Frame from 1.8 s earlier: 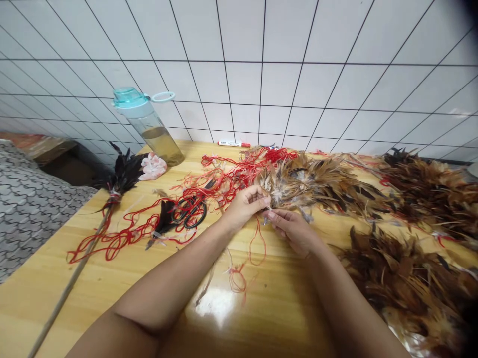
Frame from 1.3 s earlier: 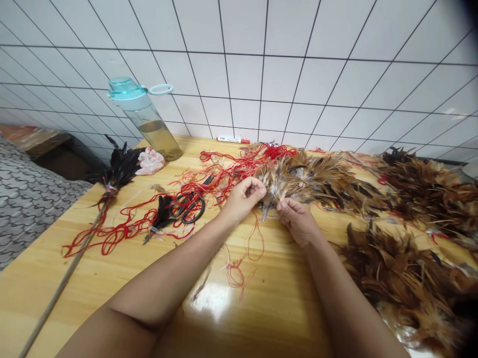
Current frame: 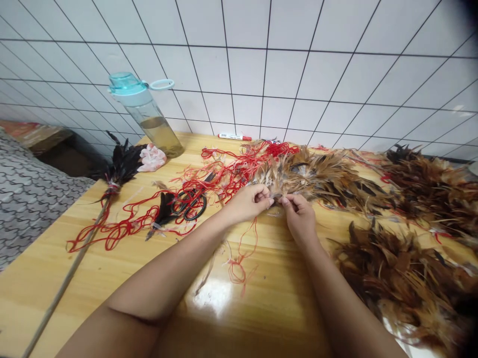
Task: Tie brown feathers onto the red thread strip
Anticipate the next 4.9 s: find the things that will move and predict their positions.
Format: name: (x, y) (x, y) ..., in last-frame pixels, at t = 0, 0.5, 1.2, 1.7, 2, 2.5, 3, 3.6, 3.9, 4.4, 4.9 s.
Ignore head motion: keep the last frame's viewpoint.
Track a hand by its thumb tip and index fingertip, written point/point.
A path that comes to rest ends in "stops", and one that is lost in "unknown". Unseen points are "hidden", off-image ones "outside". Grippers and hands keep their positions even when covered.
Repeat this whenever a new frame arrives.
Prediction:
small bunch of brown feathers: (288, 184) (283, 187) (284, 186) (294, 181) (295, 180) (297, 179) (294, 181) (289, 185) (287, 187) (307, 178) hidden
left hand: (274, 202)/(268, 204) (276, 196)/(269, 197) (277, 199)/(270, 199) (276, 198)/(276, 197) (275, 216)/(275, 217) (276, 190)/(270, 194) (273, 187)/(266, 188) (280, 197)/(273, 198) (281, 200)/(273, 200) (276, 198)/(278, 195) (286, 205)/(288, 203)
right hand: (283, 199)/(279, 202) (274, 203)/(270, 208) (272, 204)/(269, 206) (285, 197)/(281, 204) unknown

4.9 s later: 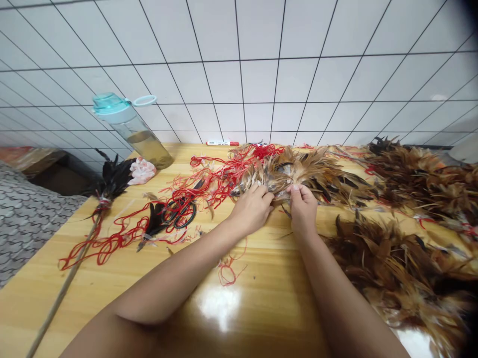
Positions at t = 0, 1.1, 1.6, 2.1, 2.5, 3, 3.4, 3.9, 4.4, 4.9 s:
small bunch of brown feathers: hidden (286, 176) (276, 185) (288, 177) (281, 179) (277, 181) stops
left hand: (271, 204)/(274, 202) (257, 194)/(259, 198) (256, 193)/(256, 196) (249, 193)/(252, 190) (253, 198)/(253, 198) (255, 195)/(255, 199) (261, 199)/(259, 200) (251, 179)/(252, 181) (270, 197)/(271, 200) (268, 193)/(264, 196)

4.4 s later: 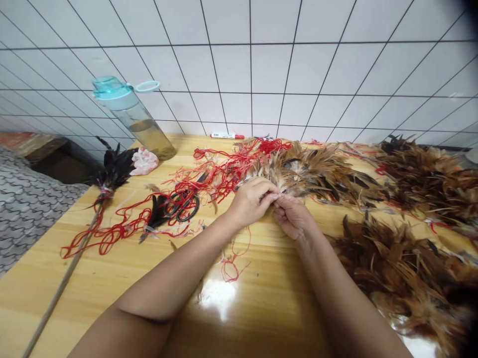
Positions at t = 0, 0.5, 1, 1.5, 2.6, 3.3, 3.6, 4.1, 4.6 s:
small bunch of brown feathers: (288, 182) (285, 181) (280, 183) (281, 184) hidden (284, 178) (285, 179) (334, 168) (325, 167)
left hand: (277, 194)/(279, 197) (276, 190)/(271, 192) (276, 191)/(266, 195) (276, 194)/(266, 199) (299, 208)/(299, 207) (273, 188)/(270, 189) (277, 190)/(274, 191) (292, 215)/(298, 215) (296, 211)/(296, 214)
right hand: (272, 196)/(279, 200) (272, 195)/(276, 199) (266, 197)/(266, 203) (266, 201)/(265, 207) unknown

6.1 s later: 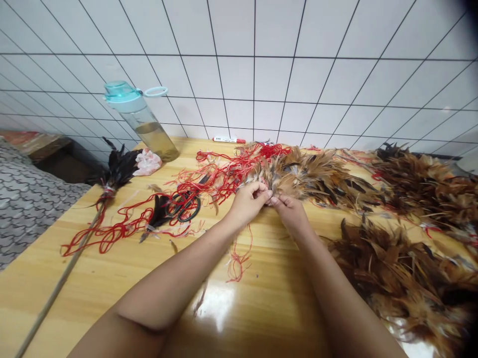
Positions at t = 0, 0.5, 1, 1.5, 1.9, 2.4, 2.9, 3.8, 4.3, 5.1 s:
small bunch of brown feathers: (284, 184) (284, 185) (280, 185) (288, 182) (287, 183) (282, 185) (280, 185) (278, 184) (280, 182) (302, 172)
left hand: (273, 193)/(269, 199) (275, 193)/(273, 194) (275, 191)/(269, 198) (277, 199)/(275, 193) (275, 198)/(277, 194) (274, 196)/(270, 206) (274, 195)/(266, 202) (269, 186)/(264, 191) (274, 191)/(268, 196) (275, 194)/(277, 192)
right hand: (269, 198)/(268, 206) (268, 197)/(266, 204) (265, 200)/(266, 208) (278, 192)/(280, 196) (275, 193)/(276, 198) (264, 200)/(269, 207) (267, 203)/(264, 211) (268, 201)/(266, 205) (266, 202)/(267, 208) (295, 183)/(292, 192)

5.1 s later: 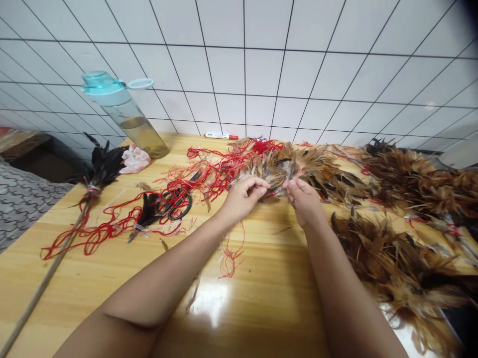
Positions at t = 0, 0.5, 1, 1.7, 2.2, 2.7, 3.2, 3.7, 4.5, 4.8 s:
small bunch of brown feathers: (294, 167) (312, 168) (303, 169) (275, 177) (273, 179) (270, 181) (266, 178) (268, 176) (268, 175) (274, 174)
left hand: (267, 189)/(270, 187) (282, 198)/(279, 194) (268, 186)/(263, 188) (266, 189)/(261, 190) (267, 189)/(263, 194) (264, 195)/(260, 198) (257, 181)/(253, 182) (263, 186)/(259, 187) (267, 191)/(263, 193) (259, 180)/(259, 181)
right hand: (287, 178)/(284, 187) (307, 176)/(296, 183) (296, 182)/(288, 184) (266, 191)/(267, 202) (262, 194)/(261, 202) (257, 198)/(257, 207) (262, 194)/(261, 197) (258, 195)/(258, 198) (261, 194)/(260, 198) (271, 186)/(271, 194)

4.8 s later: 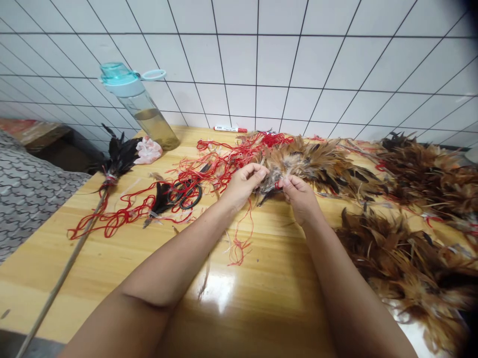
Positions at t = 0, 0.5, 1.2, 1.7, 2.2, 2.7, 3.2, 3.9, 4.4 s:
small bunch of brown feathers: (285, 167) (285, 165) (284, 168) (287, 168) (296, 164) (328, 156) (304, 162) (281, 171) (285, 172)
left hand: (269, 171)/(269, 174) (277, 190)/(277, 184) (274, 177)/(268, 177) (277, 183)/(272, 182) (272, 174)/(263, 170) (260, 187)/(257, 185) (266, 190)/(262, 190) (271, 182)/(267, 183) (275, 186)/(270, 187)
right hand: (281, 178)/(280, 187) (278, 181)/(280, 188) (275, 185)/(276, 184) (275, 185)/(278, 189) (286, 180)/(293, 183) (309, 172)/(316, 175) (290, 175)/(292, 181) (266, 185)/(269, 192) (269, 186)/(271, 196)

